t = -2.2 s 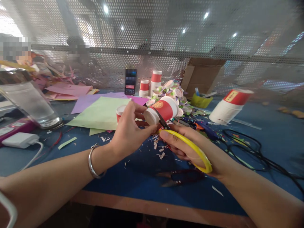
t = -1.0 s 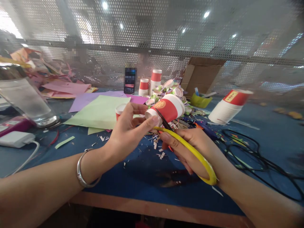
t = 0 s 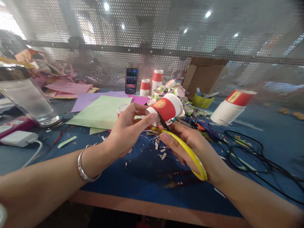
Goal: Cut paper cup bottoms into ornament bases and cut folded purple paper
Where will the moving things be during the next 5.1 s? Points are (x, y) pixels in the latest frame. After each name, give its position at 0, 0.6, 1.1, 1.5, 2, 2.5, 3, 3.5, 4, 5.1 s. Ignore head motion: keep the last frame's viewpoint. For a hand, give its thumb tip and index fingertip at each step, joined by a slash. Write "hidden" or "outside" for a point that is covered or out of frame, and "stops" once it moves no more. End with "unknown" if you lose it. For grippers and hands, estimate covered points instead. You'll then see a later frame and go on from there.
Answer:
scissors with yellow and red handles: (178, 140) (180, 143) (180, 140) (182, 143) (181, 145) (182, 145) (183, 146) (184, 144) (182, 149) (182, 148)
left hand: (157, 113)/(150, 111) (159, 118)/(151, 110) (156, 108)/(149, 111) (160, 115)/(149, 114) (161, 119)/(149, 114) (160, 120)/(149, 115) (160, 128)/(157, 114) (162, 118)/(149, 112) (163, 132)/(153, 116) (164, 124)/(152, 112)
right hand: (156, 138)/(156, 133) (155, 140)/(164, 145) (157, 138)/(157, 140) (157, 138)/(156, 133) (156, 141)/(169, 149) (157, 140)/(163, 146) (158, 140)/(158, 141) (157, 142)/(157, 137) (157, 142)/(157, 140) (157, 140)/(156, 139)

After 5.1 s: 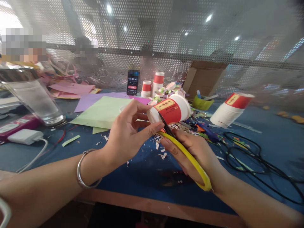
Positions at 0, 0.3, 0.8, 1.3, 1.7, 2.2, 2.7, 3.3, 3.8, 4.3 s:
left hand: (165, 125)/(154, 113) (161, 127)/(156, 110) (159, 115)/(153, 109) (161, 122)/(149, 114) (162, 124)/(152, 114) (162, 119)/(150, 105) (163, 121)/(152, 115) (162, 131)/(155, 116) (166, 123)/(152, 113) (165, 128)/(152, 116)
right hand: (159, 139)/(157, 139) (159, 143)/(160, 145) (158, 140)/(161, 143) (159, 140)/(159, 142) (160, 139)/(161, 143) (159, 140)/(155, 135) (159, 140)/(154, 130) (160, 141)/(154, 134) (159, 138)/(155, 127) (159, 138)/(160, 141)

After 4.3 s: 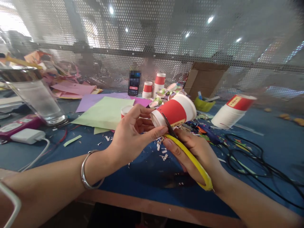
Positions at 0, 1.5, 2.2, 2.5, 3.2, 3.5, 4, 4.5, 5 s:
left hand: (168, 129)/(154, 117) (169, 128)/(155, 111) (167, 132)/(157, 117) (168, 124)/(156, 108) (167, 123)/(153, 118) (166, 120)/(154, 113) (167, 125)/(153, 113) (168, 128)/(157, 115) (168, 129)/(157, 117)
right hand: (161, 140)/(161, 142) (161, 141)/(159, 140) (158, 147)/(156, 139) (159, 144)/(155, 136) (157, 144)/(155, 131) (159, 140)/(158, 136) (161, 142)/(158, 139) (159, 145)/(162, 145) (162, 142)/(162, 144)

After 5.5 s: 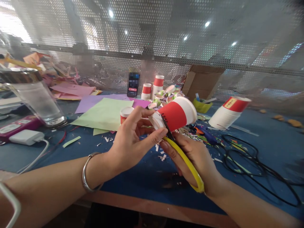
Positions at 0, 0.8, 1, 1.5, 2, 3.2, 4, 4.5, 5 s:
red and white paper cup: (175, 115) (177, 117) (183, 120) (183, 120) (183, 120) (183, 120) (182, 122) (229, 95) (235, 105)
scissors with yellow and red handles: (181, 153) (182, 154) (181, 146) (182, 136) (183, 139) (184, 139) (185, 147) stops
round white paper cup bottom: hidden (159, 125) (157, 120) (145, 123) (150, 151) (147, 152) stops
left hand: (166, 131)/(156, 119) (169, 135)/(159, 122) (164, 125)/(156, 116) (146, 118)/(151, 113) (160, 144)/(165, 148) (156, 129)/(163, 127) (157, 135)/(165, 135) (159, 138)/(165, 137) (160, 136)/(165, 137)
right hand: (159, 145)/(163, 148) (158, 143)/(161, 148) (161, 138)/(167, 145) (166, 132)/(177, 137) (176, 137)/(182, 138) (178, 136)/(177, 133) (186, 122)/(190, 126) (240, 93)/(238, 94) (246, 92)/(247, 96)

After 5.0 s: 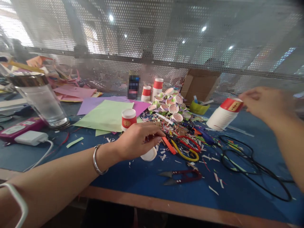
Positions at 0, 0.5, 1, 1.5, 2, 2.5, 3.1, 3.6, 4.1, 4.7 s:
scissors with yellow and red handles: (184, 146) (184, 146) (184, 146) (189, 131) (189, 108) (173, 113) (172, 117) (174, 120) (174, 120) (175, 125)
red and white paper cup: (129, 120) (131, 121) (128, 120) (138, 105) (158, 103) (155, 105) (155, 104) (155, 104) (159, 106) (165, 114)
left hand: (160, 136)/(166, 137) (138, 112)/(133, 101) (135, 118)/(130, 105) (135, 97)/(136, 102) (153, 107)/(151, 102) (151, 108)/(148, 104) (154, 111)/(145, 105) (152, 113)/(144, 106) (156, 117)/(150, 107) (159, 125)/(156, 116)
right hand: (240, 95)/(241, 99) (196, 116)/(196, 119) (182, 146)/(181, 143) (192, 139)/(187, 129) (178, 113)/(176, 113) (189, 116)/(165, 121) (178, 121)/(165, 128) (175, 123)/(169, 131) (171, 121)/(168, 131) (168, 126)/(171, 137)

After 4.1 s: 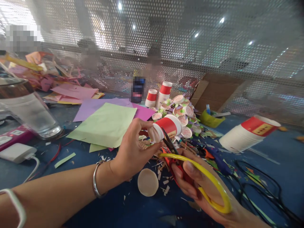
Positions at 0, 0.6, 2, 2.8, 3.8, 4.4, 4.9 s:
scissors with yellow and red handles: (187, 167) (187, 172) (185, 173) (184, 174) stops
red and white paper cup: (166, 129) (172, 138) (176, 134) (177, 133) (174, 135) (176, 138) (176, 135)
left hand: (161, 142)/(153, 129) (164, 151)/(161, 139) (166, 151)/(160, 135) (167, 143)/(157, 135) (166, 148)/(161, 136) (167, 152)/(164, 141) (168, 146)/(160, 131)
right hand: (182, 159)/(175, 164) (176, 162)/(179, 173) (174, 161)/(174, 168) (173, 164)/(175, 170) (165, 172)/(171, 172) (166, 171)/(174, 177) (168, 167)/(172, 173)

